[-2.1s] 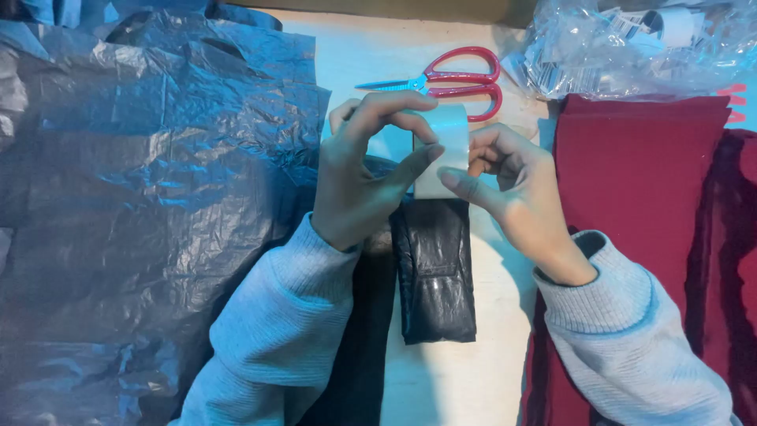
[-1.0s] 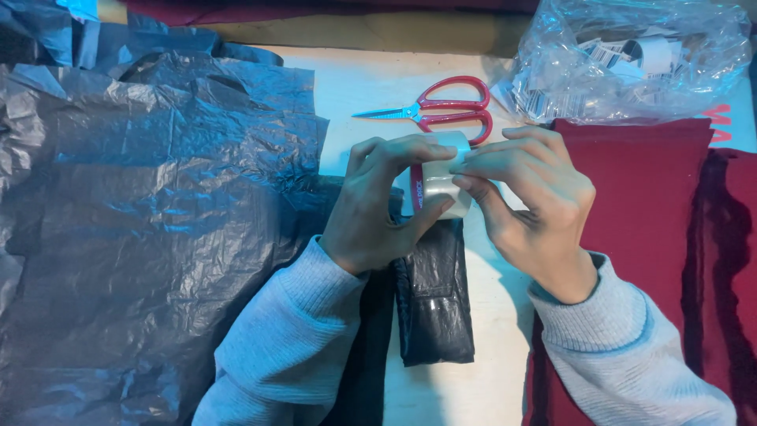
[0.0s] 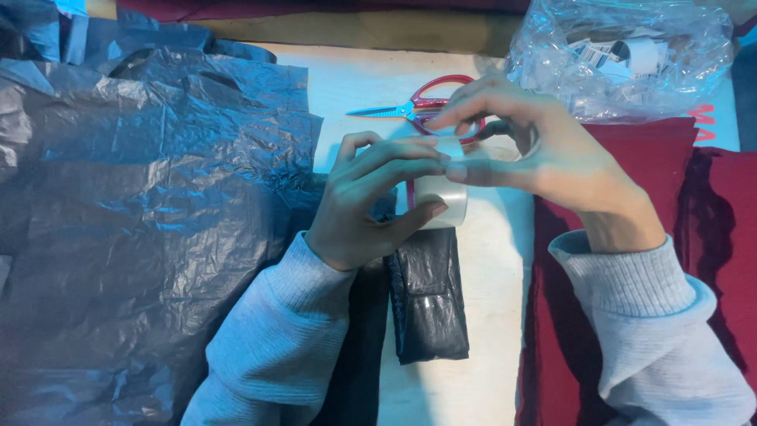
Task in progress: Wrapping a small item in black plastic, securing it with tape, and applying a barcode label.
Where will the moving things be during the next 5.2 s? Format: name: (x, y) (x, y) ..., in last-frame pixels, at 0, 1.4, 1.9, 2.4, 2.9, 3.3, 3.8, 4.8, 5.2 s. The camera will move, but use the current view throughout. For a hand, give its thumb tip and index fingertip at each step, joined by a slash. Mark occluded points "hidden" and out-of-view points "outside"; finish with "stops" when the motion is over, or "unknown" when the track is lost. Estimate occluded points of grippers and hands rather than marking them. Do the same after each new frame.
roll of clear packing tape: (436, 182) (400, 184) (397, 185) (396, 186) (398, 186) (399, 183) (399, 183) stops
red-handled scissors: (421, 110) (520, 153) (469, 152) (474, 149) (482, 147) (456, 110) (425, 113) stops
left hand: (445, 201)/(441, 171) (408, 177)/(405, 147) (405, 177)/(405, 147) (408, 181)/(405, 145) (409, 185)/(408, 135) (410, 184)/(377, 83) (412, 184)/(378, 84) (421, 192)/(391, 88) (417, 194)/(393, 98)
right hand: (450, 172)/(432, 128) (521, 220)/(502, 133) (476, 199)/(454, 144) (484, 197)/(460, 140) (491, 186)/(463, 146) (455, 139)/(465, 101) (446, 114)/(443, 98) (420, 158)/(423, 144) (427, 158)/(420, 127)

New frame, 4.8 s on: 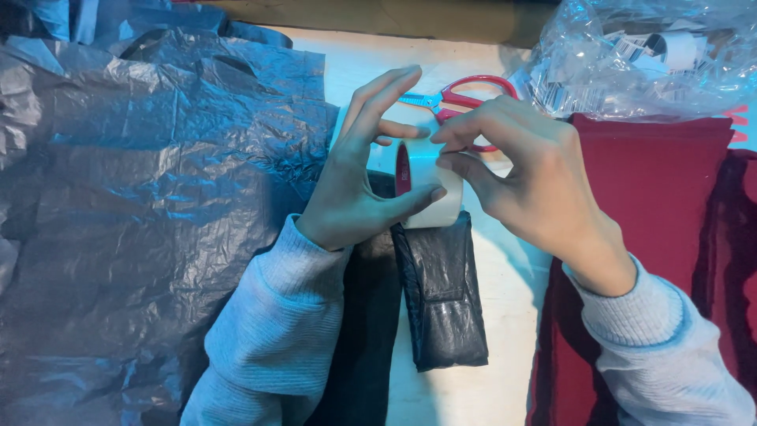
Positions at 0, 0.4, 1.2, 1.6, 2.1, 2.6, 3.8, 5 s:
roll of clear packing tape: (429, 183) (427, 186) (431, 181) (492, 74) (500, 75) stops
small package wrapped in black plastic: (441, 293) (441, 293) (441, 293) (441, 293) (441, 293) (441, 293) (443, 180) (430, 156)
cut strip of clear tape: (409, 78) (410, 84) (402, 81) (397, 86) (471, 149) (464, 125) (518, 70) (441, 182)
left hand: (445, 190)/(417, 78) (440, 191)/(420, 89) (438, 199)/(408, 82) (410, 141)/(402, 87) (418, 138)/(462, 156) (442, 184)/(434, 159) (435, 180)/(396, 91) (425, 165)/(387, 89)
right hand: (444, 153)/(448, 139) (451, 154)/(446, 120) (448, 201)/(454, 126) (508, 141)/(497, 69) (500, 114)/(475, 138) (491, 123)/(481, 121) (474, 139)/(543, 79) (462, 171)/(469, 180)

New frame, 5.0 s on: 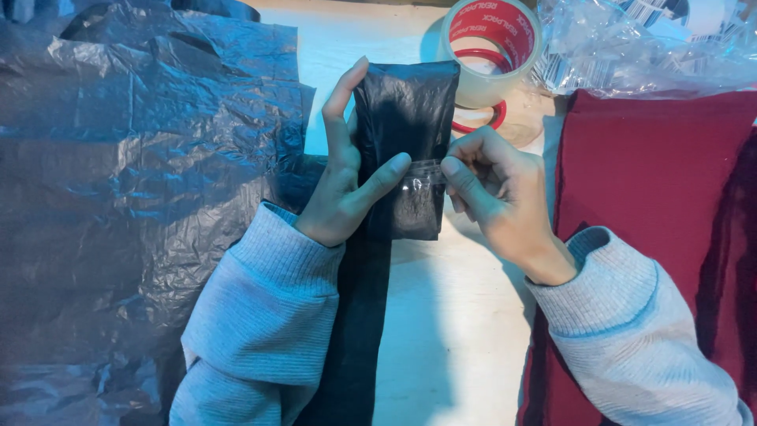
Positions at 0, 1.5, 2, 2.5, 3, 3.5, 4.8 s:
left hand: (404, 158)/(358, 69) (410, 156)/(355, 67) (410, 155)/(353, 69) (408, 155)/(353, 67) (404, 159)/(350, 68) (420, 178)/(360, 65) (410, 165)/(351, 62)
right hand: (448, 162)/(456, 172) (445, 160)/(451, 164) (445, 166)/(449, 164) (446, 163)/(483, 125) (445, 160)/(479, 123) (449, 154)/(451, 167) (441, 166)/(447, 145)

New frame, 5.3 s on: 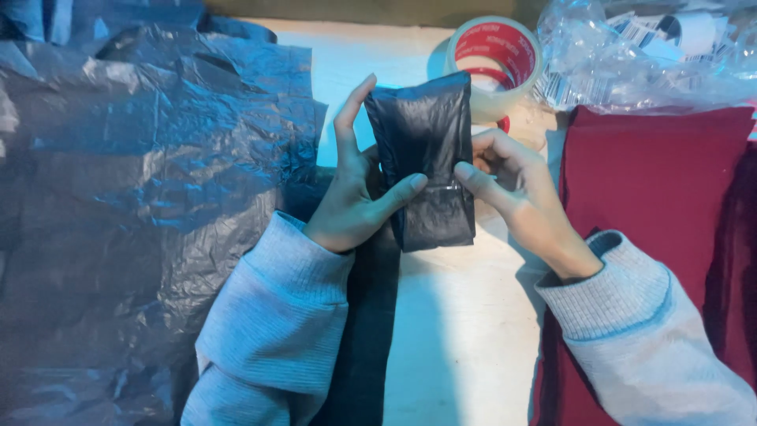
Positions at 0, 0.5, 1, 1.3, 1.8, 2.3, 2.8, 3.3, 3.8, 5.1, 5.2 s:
roll of clear packing tape: (493, 66) (493, 66) (493, 66) (493, 66) (493, 66) (493, 69) (413, 170) (422, 174) (426, 186) (432, 199) (430, 199)
small package wrapped in black plastic: (426, 162) (410, 139) (464, 213) (449, 185) (423, 221) (424, 318) stops
left hand: (423, 178)/(370, 83) (377, 138)/(320, 79) (420, 204)/(424, 195) (428, 187)/(414, 192) (419, 164)/(413, 134) (417, 165)/(391, 115) (427, 207)/(408, 121) (433, 202)/(419, 120) (441, 218)/(433, 146) (440, 232)/(429, 143) (438, 229)/(427, 140)
right hand: (459, 167)/(458, 162) (514, 161)/(468, 112) (474, 155)/(474, 120) (458, 165)/(459, 117) (425, 213)/(441, 151) (469, 119)/(492, 114) (436, 181)/(444, 112) (436, 143)/(440, 144) (445, 120)/(455, 128) (443, 132)/(446, 125) (448, 137)/(439, 91)

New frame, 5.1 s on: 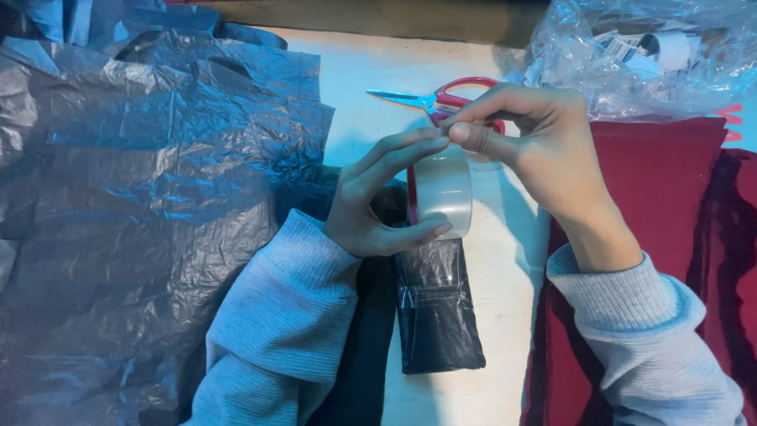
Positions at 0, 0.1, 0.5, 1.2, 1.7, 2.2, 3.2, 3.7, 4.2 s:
roll of clear packing tape: (440, 193) (439, 192) (435, 190) (437, 191) (435, 188) (428, 183) (432, 192) stops
red-handled scissors: (442, 105) (442, 105) (442, 105) (442, 105) (443, 105) (544, 102) (521, 162) (525, 165) (526, 168)
left hand: (446, 225)/(438, 142) (445, 221)/(436, 139) (443, 213)/(433, 133) (450, 218)/(438, 128) (446, 214)/(434, 121) (436, 204)/(424, 110) (442, 220)/(445, 128) stops
right hand: (449, 133)/(452, 126) (453, 137)/(445, 95) (464, 124)/(438, 129) (445, 135)/(444, 136) (471, 128)/(458, 79) (529, 159)/(538, 63) (525, 205)/(503, 150) (529, 207)/(508, 159) (533, 212)/(509, 159)

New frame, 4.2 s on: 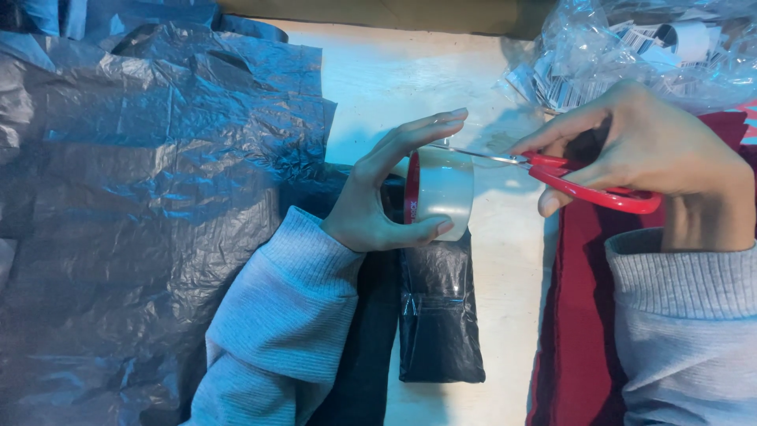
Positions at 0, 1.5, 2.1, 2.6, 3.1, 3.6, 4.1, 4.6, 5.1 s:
roll of clear packing tape: (439, 193) (436, 190) (451, 193) (447, 176) (423, 98) (409, 105) stops
red-handled scissors: (536, 164) (468, 96) stops
small package wrapped in black plastic: (439, 305) (439, 305) (439, 305) (439, 305) (439, 305) (439, 305) (439, 305) (446, 261) (461, 209)
cut strip of clear tape: hidden (401, 69) (428, 79) (399, 64) (379, 111) (482, 170) (499, 108) (489, 120) (533, 179)
left hand: (451, 223)/(453, 128) (449, 223)/(399, 73) (460, 236)/(426, 88) (461, 222)/(400, 73) (410, 174)/(387, 110) (463, 178)/(479, 181) (413, 187)/(431, 169) (378, 163)/(400, 140) (463, 194)/(453, 154)
right hand: (542, 210)/(518, 155) (447, 162)/(435, 129) (456, 147)/(460, 152) (463, 159)/(469, 98) (412, 138)/(406, 76) (493, 145)/(491, 173) (510, 135)/(509, 102) (450, 239)/(505, 147) (578, 165)/(561, 162)

